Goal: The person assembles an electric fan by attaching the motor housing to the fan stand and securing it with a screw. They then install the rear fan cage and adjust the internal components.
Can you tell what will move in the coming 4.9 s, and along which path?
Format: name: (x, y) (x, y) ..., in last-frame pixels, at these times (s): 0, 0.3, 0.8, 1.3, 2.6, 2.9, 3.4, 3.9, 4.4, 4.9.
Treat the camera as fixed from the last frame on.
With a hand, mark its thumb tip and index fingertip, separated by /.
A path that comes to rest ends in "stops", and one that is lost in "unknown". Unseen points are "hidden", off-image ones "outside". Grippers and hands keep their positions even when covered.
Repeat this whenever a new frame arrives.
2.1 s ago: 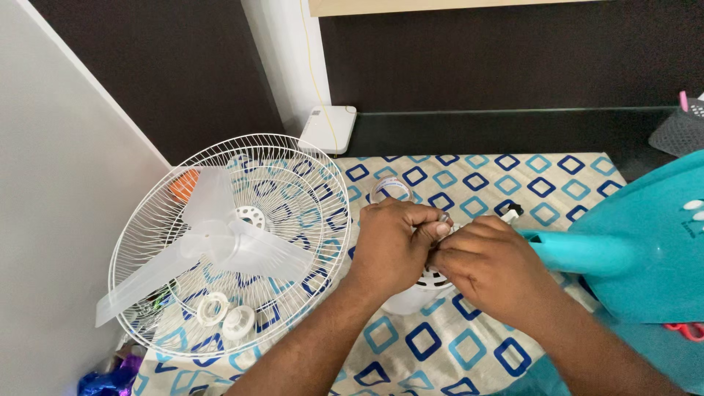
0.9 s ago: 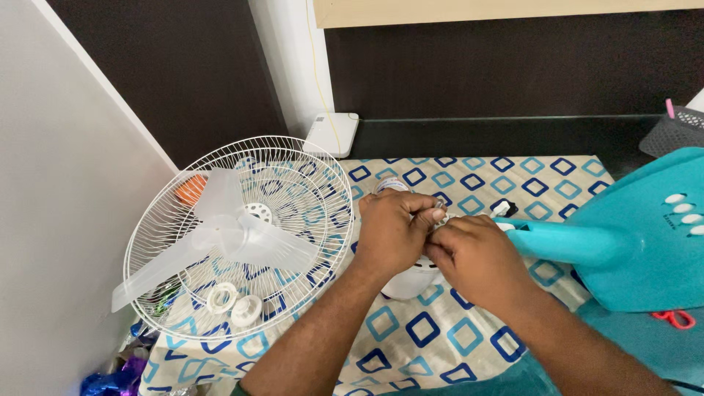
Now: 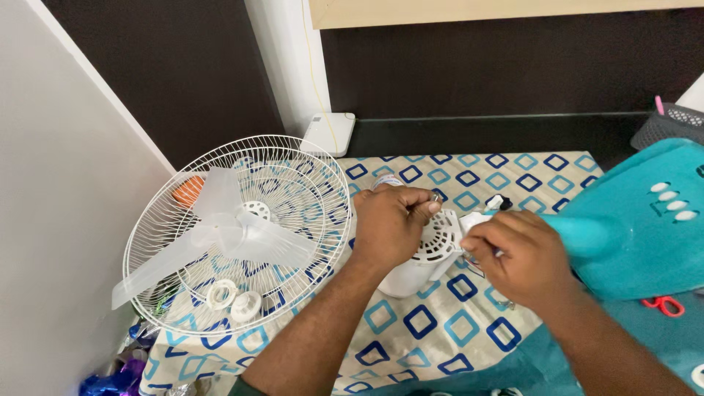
white fan motor housing: (424, 255) (424, 256) (431, 262) (442, 254) (447, 232) (447, 235) (441, 255) (435, 266) (429, 273) (429, 278)
small metal screw: hidden hidden (498, 299) (524, 279) hidden hidden hidden hidden hidden hidden
left hand: (441, 204)/(435, 206) (438, 207)/(433, 206) (442, 221)/(439, 221) (449, 224)/(442, 222) (459, 211)/(456, 210) (461, 210)/(457, 213) (457, 209)/(453, 210) (456, 205)/(453, 207) (455, 208)/(451, 213) (451, 210)/(449, 213)
right hand: (461, 247)/(473, 243) (520, 279)/(529, 272) (499, 303)/(495, 290) (525, 285)/(529, 266) (461, 246)/(465, 243) (457, 242)/(464, 231) (456, 234)/(462, 230) (453, 235)/(458, 230) (451, 228)/(455, 210) (451, 237)/(454, 229)

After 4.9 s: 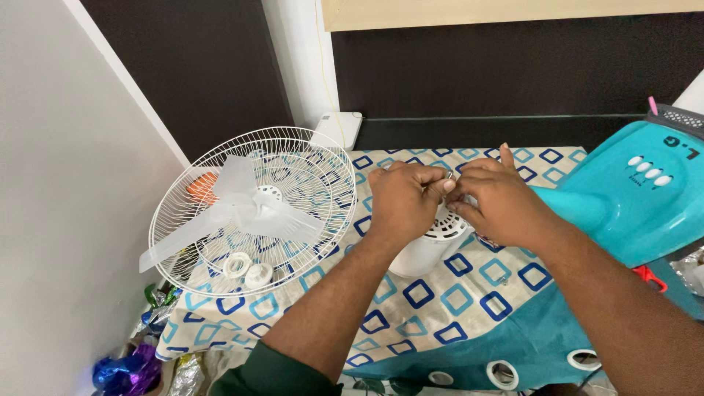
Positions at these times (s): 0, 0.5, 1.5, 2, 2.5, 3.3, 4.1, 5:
white fan motor housing: (431, 242) (429, 243) (431, 236) (436, 246) (437, 252) (432, 225) stops
left hand: (452, 180)/(450, 184) (455, 179)/(451, 181) (448, 184)/(446, 185) (459, 195)/(456, 196) (465, 201)/(458, 200) (456, 173)/(450, 180) (451, 178)/(447, 182) (448, 177)/(443, 179)
right hand: (452, 209)/(454, 203) (450, 208)/(456, 202) (485, 254)/(498, 253) (515, 284)/(513, 280) (499, 280)/(501, 272) (513, 296)/(514, 289) (368, 302)/(349, 275) (415, 331)/(399, 304)

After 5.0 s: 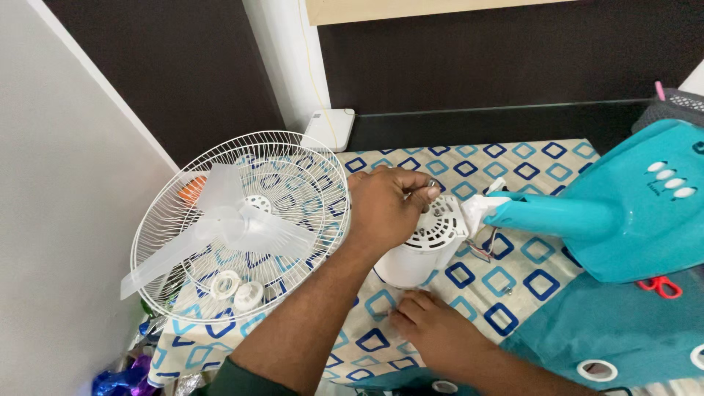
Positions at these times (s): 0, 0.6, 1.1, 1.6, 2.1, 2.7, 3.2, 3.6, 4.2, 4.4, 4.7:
small blue-grey scissors: hidden (506, 316) (498, 182) (451, 188) (434, 194) (444, 196) (441, 194) (445, 194) (448, 196) (448, 196) (441, 200)
right hand: (413, 345)/(396, 318) (487, 321)/(480, 307) (489, 186)/(480, 162) (451, 187)/(454, 172) (440, 193)/(429, 166) (439, 189)/(446, 182) (451, 182)/(435, 169) (454, 185)/(433, 171) (448, 192)/(443, 181) (446, 192)/(445, 180) (445, 190)/(453, 180)

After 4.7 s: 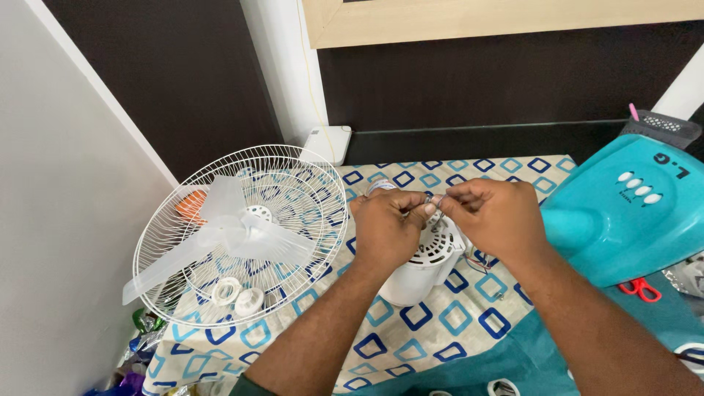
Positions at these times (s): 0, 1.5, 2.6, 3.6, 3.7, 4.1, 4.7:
small blue-grey scissors: (439, 211) (440, 212) (477, 232) (462, 301) stops
right hand: (443, 202)/(449, 193) (451, 211)/(459, 207) (481, 242)/(482, 232) (465, 270)/(463, 256) (457, 248)/(453, 232) (443, 236)/(443, 228) (440, 236)/(440, 230)

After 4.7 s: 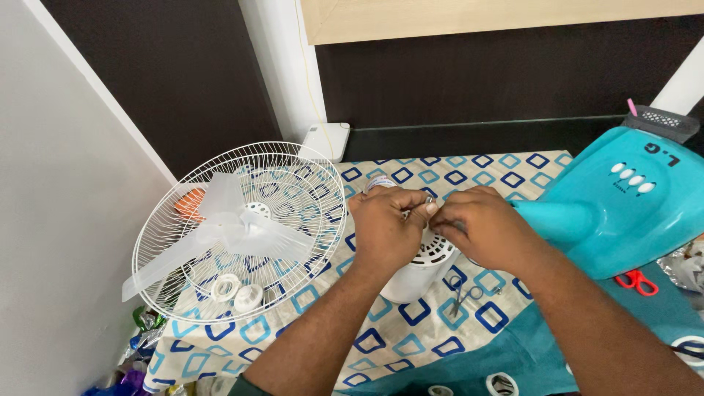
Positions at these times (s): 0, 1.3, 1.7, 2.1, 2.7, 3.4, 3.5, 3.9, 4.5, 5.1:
white fan motor housing: (420, 262) (420, 267) (420, 269) (418, 267) (414, 278) (413, 284) (414, 283) (418, 279) (425, 268) (422, 274)
right hand: (438, 233)/(439, 227) (437, 234)/(436, 227) (437, 228)/(443, 224) (441, 254)/(435, 242) (426, 257)/(430, 249) (425, 259)/(430, 249) (427, 256)/(432, 250) (435, 259)/(433, 250) (454, 228)/(455, 219) (441, 237)/(443, 227)

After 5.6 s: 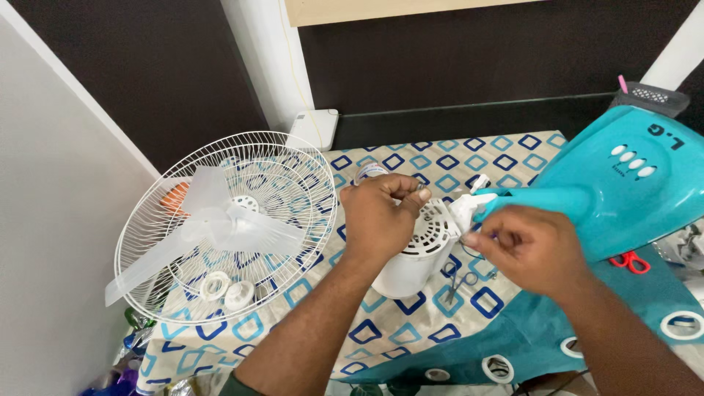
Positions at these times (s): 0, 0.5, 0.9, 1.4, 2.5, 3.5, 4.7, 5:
white fan motor housing: (415, 253) (417, 254) (418, 255) (417, 254) (409, 253) (402, 212) (404, 214) (410, 220)
left hand: (425, 192)/(419, 191) (429, 199)/(423, 198) (429, 199)/(425, 200) (429, 201)/(426, 201) (433, 187)/(423, 192) (437, 231)/(465, 220) (452, 250)/(469, 247) (397, 293)/(402, 278)
right hand: (468, 244)/(485, 240) (499, 285)/(484, 269) (497, 282)/(499, 278) (514, 265)/(510, 261) (423, 202)/(428, 197) (415, 171)/(432, 178) (415, 175)/(423, 175) (428, 180)/(431, 182)

